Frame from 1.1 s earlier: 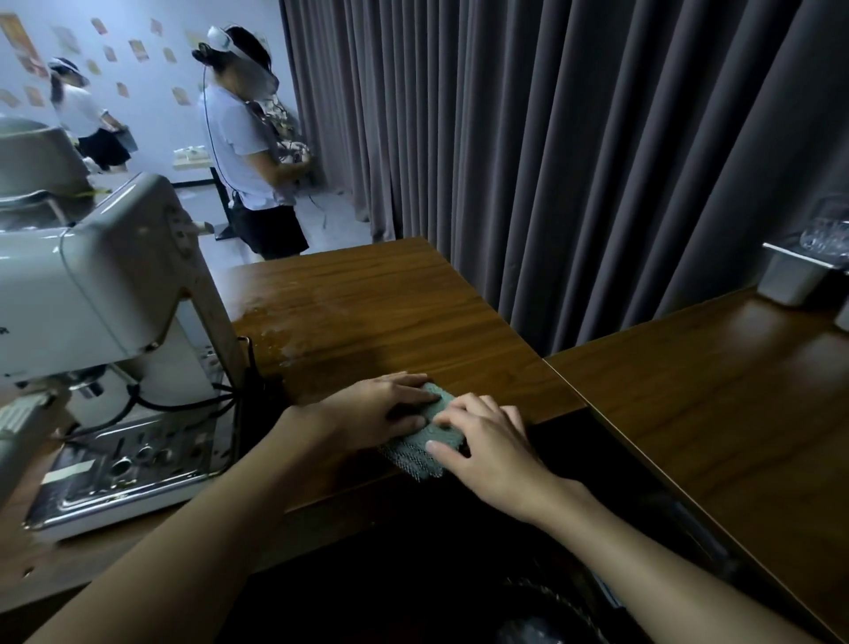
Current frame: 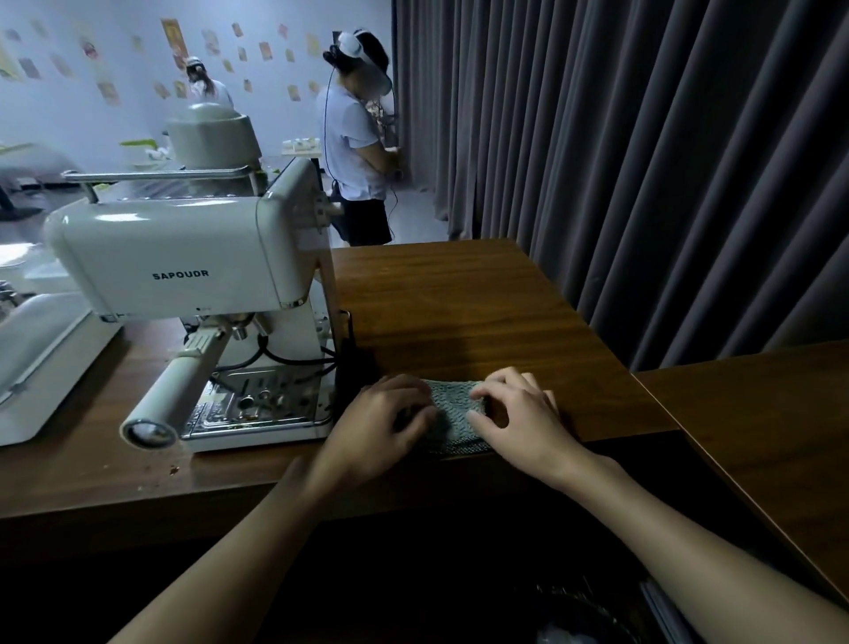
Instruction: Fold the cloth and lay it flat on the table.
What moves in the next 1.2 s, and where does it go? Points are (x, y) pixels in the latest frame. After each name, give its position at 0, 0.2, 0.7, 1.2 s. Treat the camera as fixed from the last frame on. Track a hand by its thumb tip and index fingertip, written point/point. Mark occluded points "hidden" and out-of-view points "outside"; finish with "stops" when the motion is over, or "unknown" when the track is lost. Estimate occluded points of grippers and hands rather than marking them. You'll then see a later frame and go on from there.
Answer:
left hand: (436, 409)/(438, 405) (437, 427)/(437, 391) (435, 439)/(423, 392) (435, 443)/(424, 392)
right hand: (466, 407)/(463, 393) (456, 429)/(451, 394) (462, 433)/(454, 397) (461, 436)/(455, 393)

